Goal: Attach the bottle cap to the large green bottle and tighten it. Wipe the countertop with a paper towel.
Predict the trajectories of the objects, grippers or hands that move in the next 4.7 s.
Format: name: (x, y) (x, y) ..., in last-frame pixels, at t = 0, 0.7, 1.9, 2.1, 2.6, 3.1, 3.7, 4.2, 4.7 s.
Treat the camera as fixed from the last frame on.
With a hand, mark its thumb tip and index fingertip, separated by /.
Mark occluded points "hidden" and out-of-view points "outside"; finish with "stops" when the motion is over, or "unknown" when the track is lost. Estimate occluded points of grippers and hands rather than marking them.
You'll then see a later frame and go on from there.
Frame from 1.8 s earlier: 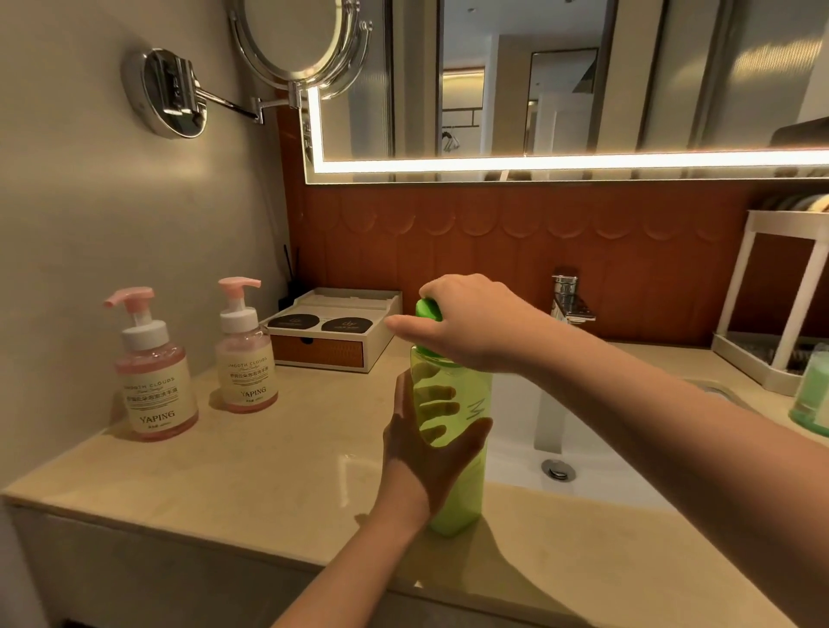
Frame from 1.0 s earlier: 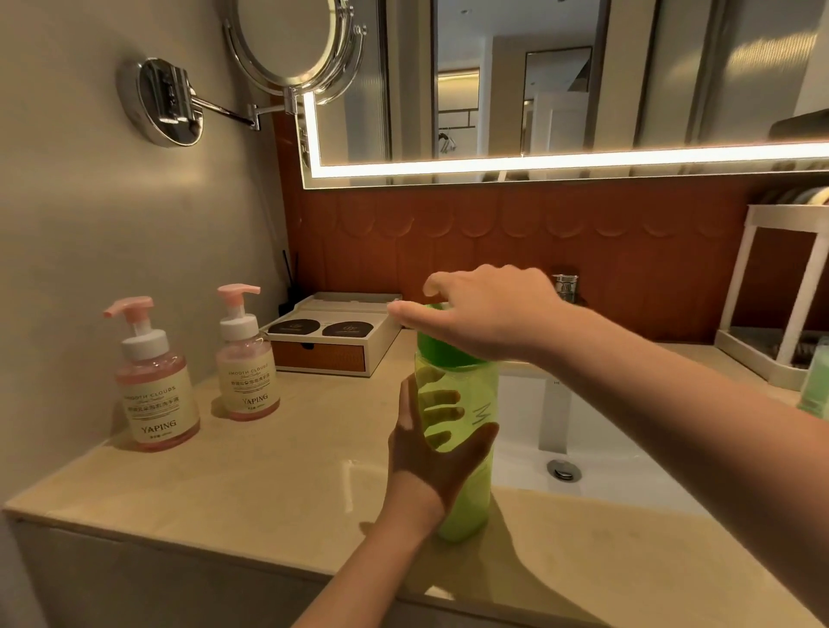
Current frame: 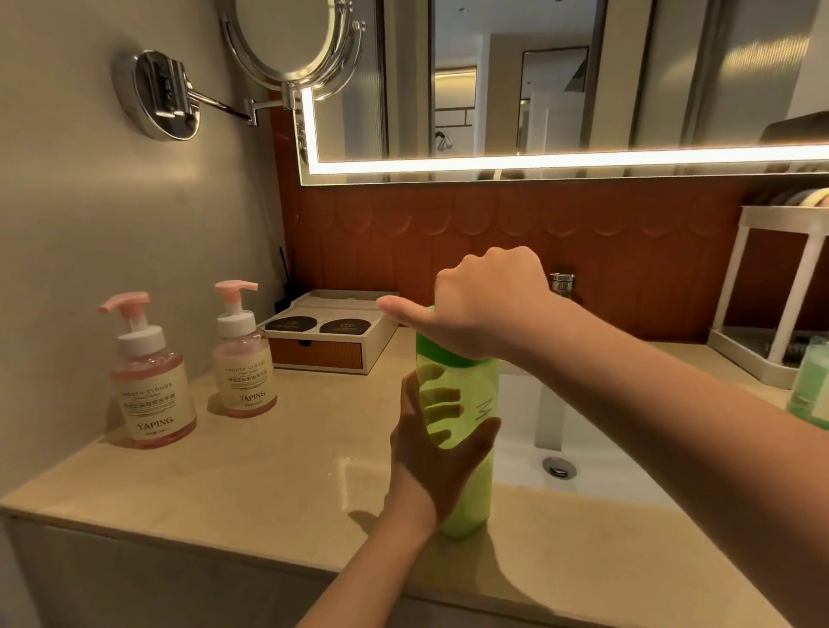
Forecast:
translucent green bottle: (460, 440) (466, 443) (318, 368) (315, 357) (311, 347) (308, 345) (308, 345) hidden hidden
green bottle cap: (451, 342) (457, 334) (312, 292) (309, 285) (306, 279) (303, 277) (303, 277) hidden hidden
left hand: (513, 422)/(451, 370) (506, 426)/(457, 376) (342, 334)/(298, 318) (332, 334)/(293, 317) (327, 332)/(280, 318) (384, 359)/(327, 326) (798, 529)/(794, 503) outside outside
right hand: (373, 299)/(458, 324) (410, 345)/(404, 321) (330, 399)/(335, 341) (322, 383)/(326, 336) (324, 388)/(327, 346) (429, 428)/(411, 403) (798, 566)/(736, 510) outside outside

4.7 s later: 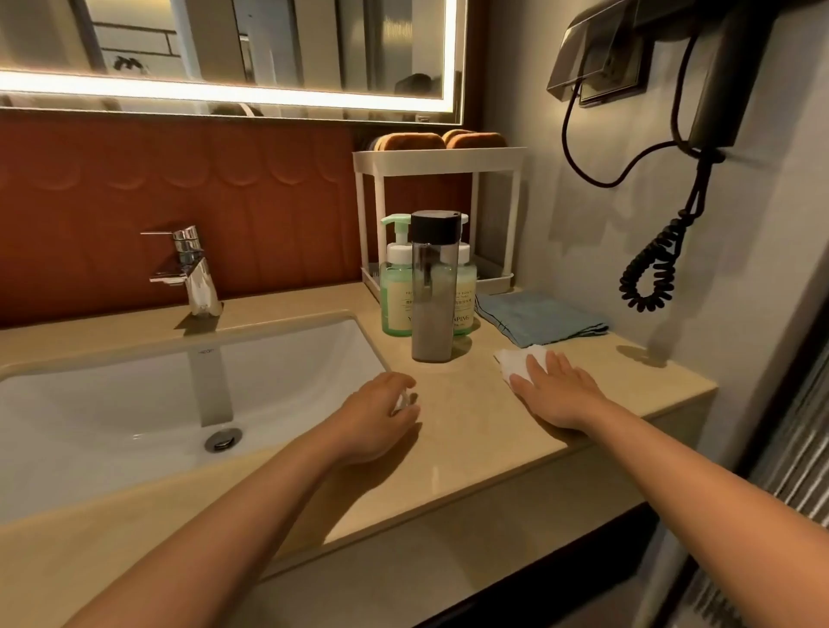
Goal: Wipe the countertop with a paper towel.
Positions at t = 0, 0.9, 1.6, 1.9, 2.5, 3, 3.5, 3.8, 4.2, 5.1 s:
white paper towel: (531, 366) (281, 480) (433, 505) (471, 451) (450, 397) (435, 373) (429, 361) (428, 360) (435, 384) (255, 498)
left hand: (422, 398)/(421, 374) (269, 472)/(290, 413) (412, 485)/(409, 429) (454, 433)/(442, 393) (443, 391)/(422, 363) (430, 372)/(408, 350) (425, 361)/(404, 342) (424, 360)/(403, 341) (429, 381)/(407, 356) (271, 510)/(256, 451)
right hand: (513, 373)/(529, 350) (272, 500)/(283, 440) (447, 480)/(472, 510) (489, 443)/(514, 456) (461, 399)/(472, 412) (445, 376)/(447, 381) (441, 364)/(440, 370) (445, 364)/(439, 368) (452, 385)/(446, 392) (287, 491)/(279, 465)

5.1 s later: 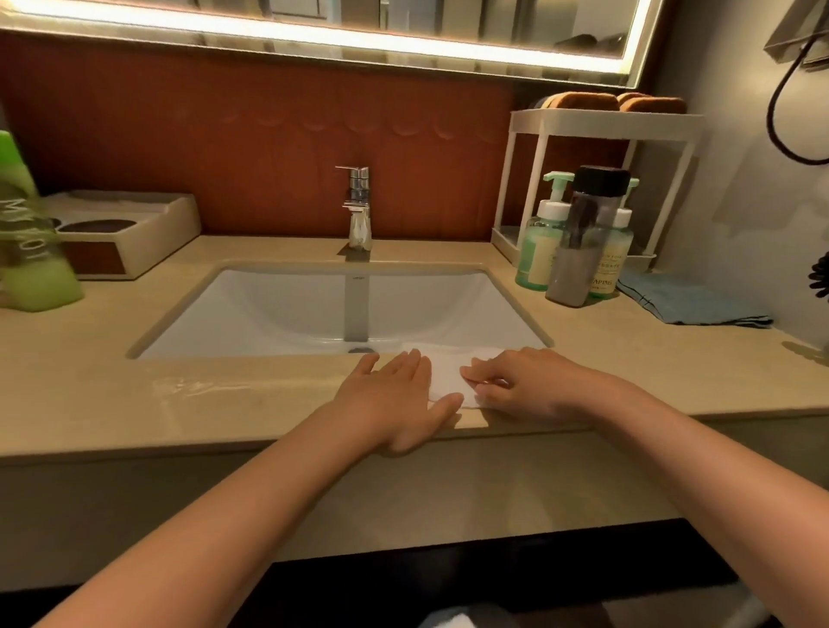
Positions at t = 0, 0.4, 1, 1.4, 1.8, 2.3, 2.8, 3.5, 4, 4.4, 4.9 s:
white paper towel: (449, 375) (282, 378) (19, 393) (15, 424) (241, 415) (278, 401) (66, 397) outside outside (19, 435) (371, 411)
left hand: (455, 391)/(432, 350) (290, 393)/(274, 350) (10, 414)/(6, 370) (6, 451)/outside (240, 444)/(224, 380) (275, 429)/(263, 373) (50, 411)/(58, 369) outside outside outside/(11, 398) (352, 454)/(363, 385)
right hand: (466, 381)/(450, 365) (303, 383)/(307, 386) (38, 399)/(65, 406) (47, 429)/(69, 429) (262, 418)/(265, 414) (291, 407)/(279, 391) (79, 406)/(108, 408) outside outside (39, 479)/(54, 426) (393, 427)/(375, 400)

